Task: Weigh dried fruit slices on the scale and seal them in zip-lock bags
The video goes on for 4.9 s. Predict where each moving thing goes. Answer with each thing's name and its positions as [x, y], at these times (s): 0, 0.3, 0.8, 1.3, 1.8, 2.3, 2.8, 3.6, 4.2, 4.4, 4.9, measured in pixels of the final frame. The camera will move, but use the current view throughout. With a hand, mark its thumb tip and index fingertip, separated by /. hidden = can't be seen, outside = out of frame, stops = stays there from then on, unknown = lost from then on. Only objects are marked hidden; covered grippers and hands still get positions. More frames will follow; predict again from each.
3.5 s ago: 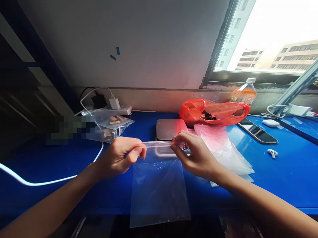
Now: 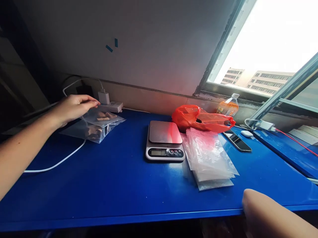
clear zip-lock bag with red seal: [102, 117] [99, 116] [96, 115] hidden [137, 178] [134, 185] [136, 175] [143, 166] [130, 179] [133, 189] [143, 180]
left hand: [98, 105]/[99, 104] [87, 102]/[81, 102] [85, 105]/[84, 105] [120, 101]/[121, 101] [165, 156]/[158, 161] [160, 164]/[160, 153] [148, 156]/[148, 148] [157, 180]/[150, 167] [145, 162]/[133, 164] [151, 173]/[148, 167] [154, 221]/[172, 151]

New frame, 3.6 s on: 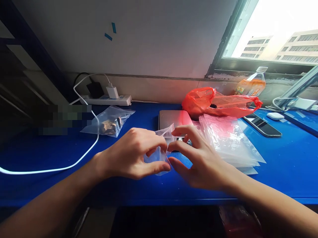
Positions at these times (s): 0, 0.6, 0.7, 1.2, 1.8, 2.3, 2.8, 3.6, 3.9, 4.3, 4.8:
clear zip-lock bag with red seal: [156, 153] [142, 166] [146, 174] [156, 167] [154, 171] [133, 138] [183, 103] [231, 96] [229, 82] [240, 63] [175, 106]
left hand: [170, 166]/[162, 154] [155, 150]/[144, 152] [162, 161]/[160, 154] [170, 204]/[184, 137] [155, 236]/[190, 146] [127, 131]/[128, 79] [135, 162]/[112, 64] [168, 176]/[167, 112] [170, 163]/[176, 137] [146, 124]/[148, 118] [150, 135]/[155, 138]
right hand: [172, 156]/[166, 150] [169, 181]/[169, 177] [169, 174]/[168, 178] [172, 205]/[164, 189] [172, 229]/[154, 198] [176, 147]/[176, 136] [220, 124]/[209, 116] [248, 97]/[246, 84] [232, 78]/[232, 79] [275, 31]/[277, 36] [204, 97]/[201, 103]

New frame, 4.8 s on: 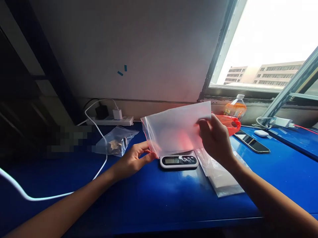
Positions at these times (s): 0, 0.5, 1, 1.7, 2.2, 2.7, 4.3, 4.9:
clear zip-lock bag with red seal: [176, 129] [181, 143] [159, 198] [172, 210] [157, 204] [136, 151] [221, 156] [221, 156]
clear zip-lock bag with red seal: [115, 141] [115, 141] [115, 141] [115, 141] [115, 141] hidden [119, 141] [134, 165]
left hand: [158, 154]/[160, 158] [148, 140]/[150, 148] [151, 156]/[146, 167] [167, 173]/[163, 182] [152, 161]/[145, 174] [118, 130]/[122, 141] [128, 128]/[124, 127] [146, 142]/[152, 134]
right hand: [199, 123]/[197, 127] [229, 122]/[208, 139] [178, 149]/[178, 140] [174, 177]/[167, 168] [173, 170]/[174, 167] [190, 144]/[189, 137] [224, 133]/[223, 134] [165, 161]/[163, 159]

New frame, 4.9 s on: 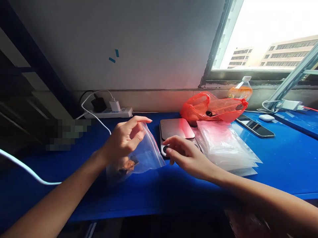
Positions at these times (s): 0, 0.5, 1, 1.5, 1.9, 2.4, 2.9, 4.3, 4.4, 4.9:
clear zip-lock bag with red seal: [134, 155] [143, 165] [145, 168] [147, 170] [148, 174] [146, 175] [152, 176] [149, 189] [148, 189] [152, 192]
left hand: [144, 132]/[150, 124] [148, 140]/[158, 130] [152, 145]/[166, 139] [159, 155]/[164, 158] [161, 157]/[164, 160] [162, 158]/[169, 160] [166, 161]/[173, 160] [162, 168]/[171, 171] [162, 169]/[172, 172] [167, 173]/[172, 175]
right hand: [165, 150]/[162, 148] [161, 163]/[161, 158] [161, 167]/[162, 163] [159, 167]/[170, 167] [163, 163]/[169, 172] [163, 165]/[165, 170] [166, 166]/[168, 170] [169, 179]/[166, 184] [170, 180]/[166, 185] [169, 177]/[174, 189]

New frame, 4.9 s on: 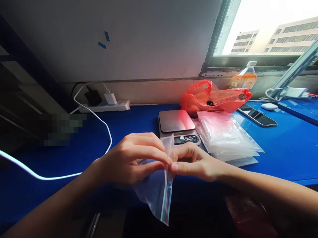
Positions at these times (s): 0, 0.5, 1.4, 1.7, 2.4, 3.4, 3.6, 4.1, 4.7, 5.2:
clear zip-lock bag with red seal: [151, 185] [150, 184] [155, 190] [155, 190] [160, 185] [158, 162] [143, 132] [140, 131] [238, 90] [221, 83]
left hand: [166, 167]/[172, 168] [165, 162]/[166, 168] [170, 174]/[172, 168] [169, 177]/[170, 171] [169, 175]/[168, 167] [167, 195]/[183, 142] [157, 159]/[145, 104] unknown
right hand: [168, 170]/[173, 182] [165, 166]/[174, 178] [177, 173]/[181, 176] [175, 174]/[178, 177] [174, 161]/[187, 165] [163, 174]/[159, 145] [176, 141]/[174, 132] [189, 135]/[181, 121] [247, 93]/[262, 84] [224, 67]/[220, 66]

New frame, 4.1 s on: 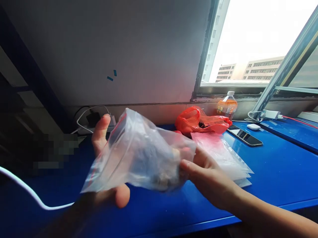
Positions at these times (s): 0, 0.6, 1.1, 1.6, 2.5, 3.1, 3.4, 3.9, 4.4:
clear zip-lock bag with red seal: [142, 155] [223, 115] [209, 109] [219, 99] [162, 141] [159, 143] [165, 189] [180, 171] [173, 204]
right hand: [184, 159]/[177, 145] [231, 117]/[241, 111] [210, 98]/[207, 96] [226, 86]/[224, 86] [190, 134]/[185, 144] [199, 140]/[191, 134] [173, 154]/[173, 152] [183, 138]/[183, 142] [175, 160]/[173, 144]

